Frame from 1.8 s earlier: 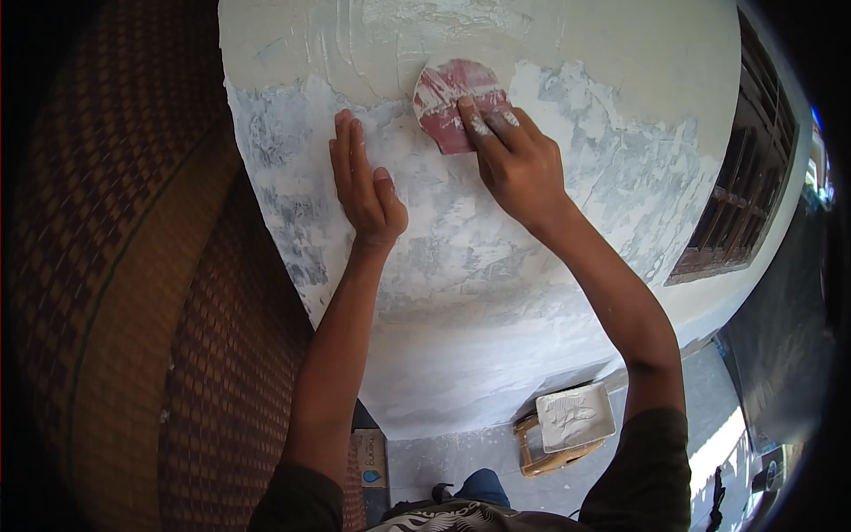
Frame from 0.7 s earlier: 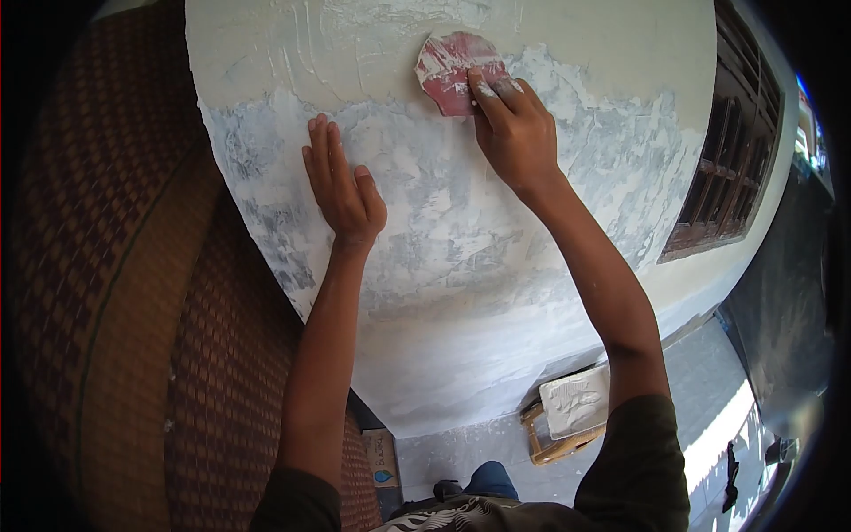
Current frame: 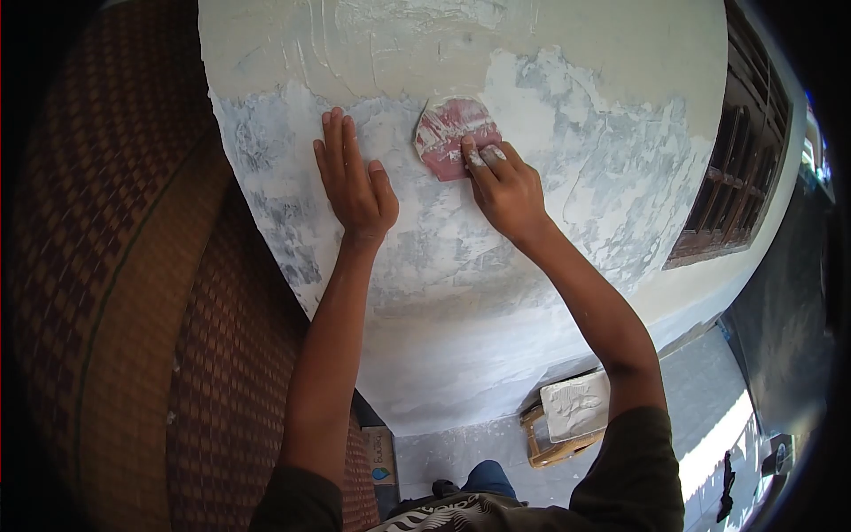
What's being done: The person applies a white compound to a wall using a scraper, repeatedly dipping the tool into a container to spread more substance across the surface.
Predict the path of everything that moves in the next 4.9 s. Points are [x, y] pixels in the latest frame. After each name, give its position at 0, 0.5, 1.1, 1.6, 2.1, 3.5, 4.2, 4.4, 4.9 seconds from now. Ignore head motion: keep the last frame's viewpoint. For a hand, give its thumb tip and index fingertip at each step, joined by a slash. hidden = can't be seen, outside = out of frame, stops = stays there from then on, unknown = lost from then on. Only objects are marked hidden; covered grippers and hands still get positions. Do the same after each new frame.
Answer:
red plastic scraper: [456, 137] [443, 115] [459, 126] [451, 113] [432, 121] [624, 390] [597, 424] [597, 434] [605, 428]
right hand: [480, 168]/[464, 138] [471, 148]/[455, 116] [483, 158]/[469, 128] [473, 152]/[464, 126] [461, 159]/[453, 142] [626, 396]/[625, 392] [599, 433]/[595, 426] [598, 444]/[594, 438] [607, 432]/[605, 432]

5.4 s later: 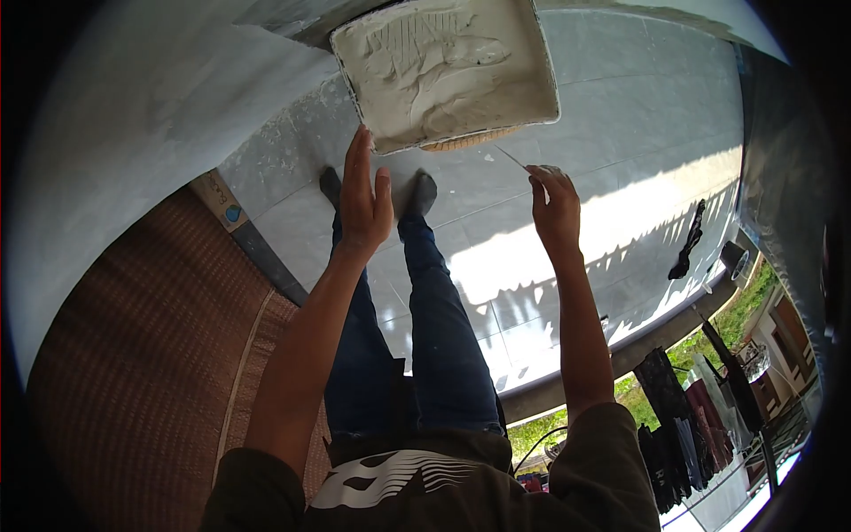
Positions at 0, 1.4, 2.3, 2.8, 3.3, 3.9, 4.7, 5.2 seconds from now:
red plastic scraper: [515, 160] [449, 68] [410, 38] [444, 30] [419, 31] [397, 63] hidden hidden
left hand: [383, 169]/[367, 130] [340, 153]/[325, 118] [325, 152]/[308, 120] unknown
right hand: [536, 179]/[533, 167] [457, 71]/[460, 78] [407, 43]/[417, 39] [442, 34]/[446, 31] [422, 37]/[419, 33] [416, 76]/[402, 63] unknown

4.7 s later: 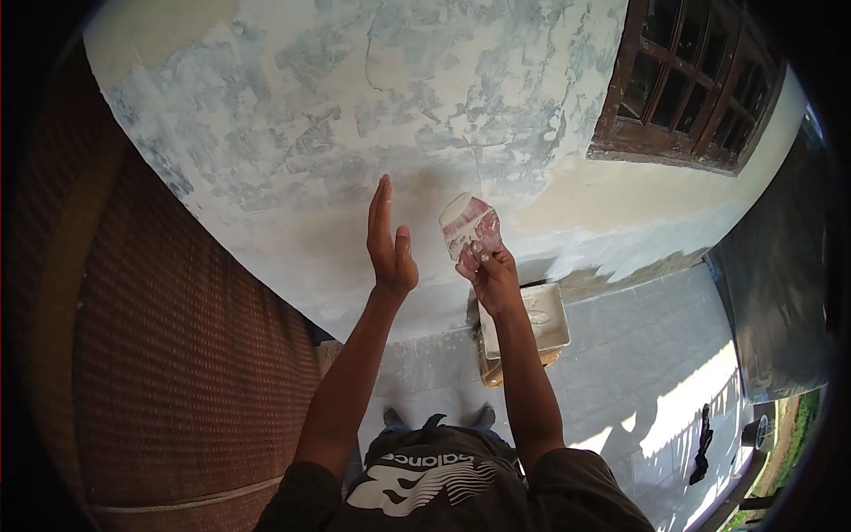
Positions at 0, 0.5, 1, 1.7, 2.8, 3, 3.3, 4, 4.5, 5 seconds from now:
red plastic scraper: [471, 233] [364, 176] [258, 9] [263, 52] [274, 54] outside [274, 51] [235, 23] [237, 37] [246, 39]
left hand: [400, 223]/[388, 181] [258, 183]/[243, 139] [208, 82]/[194, 52] [221, 78]/[202, 50] stops
right hand: [477, 246]/[472, 235] [370, 193]/[367, 176] [279, 36]/[270, 20] [280, 64]/[257, 49] [290, 67]/[265, 50] [271, 24]/[244, 7] [290, 67]/[267, 50] [254, 43]/[229, 29] [256, 52]/[229, 38] [264, 59]/[238, 43]

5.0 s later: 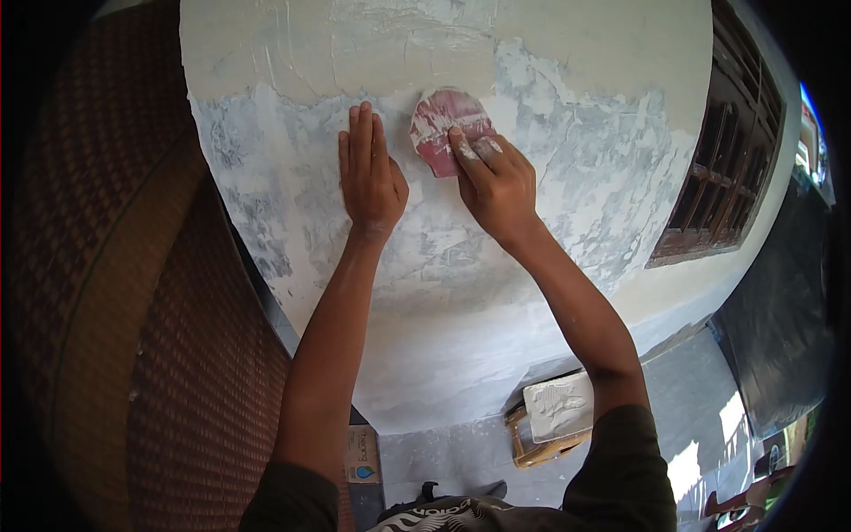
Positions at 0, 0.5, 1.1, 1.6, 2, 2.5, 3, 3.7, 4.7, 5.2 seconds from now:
red plastic scraper: [451, 130] [442, 136] [435, 90] [418, 106] [437, 156] [459, 154] [471, 138] [479, 149] [464, 159] [447, 112]
right hand: [464, 163]/[448, 133] [457, 168]/[441, 141] [447, 131]/[430, 95] [441, 135]/[418, 105] [455, 177]/[438, 149] [473, 179]/[458, 150] [483, 168]/[469, 137] [491, 174]/[477, 146] [480, 179]/[479, 174] [472, 147]/[461, 135]

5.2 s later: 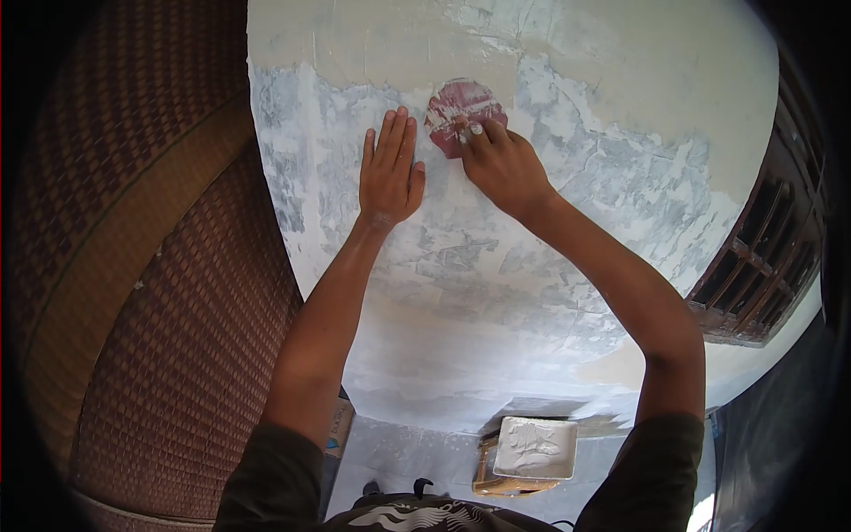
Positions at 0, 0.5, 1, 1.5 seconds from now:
red plastic scraper: [464, 117] [477, 95] [463, 70] [484, 69]
right hand: [482, 155]/[474, 142] [497, 136]/[495, 135] [484, 105]/[485, 101] [507, 113]/[507, 112]

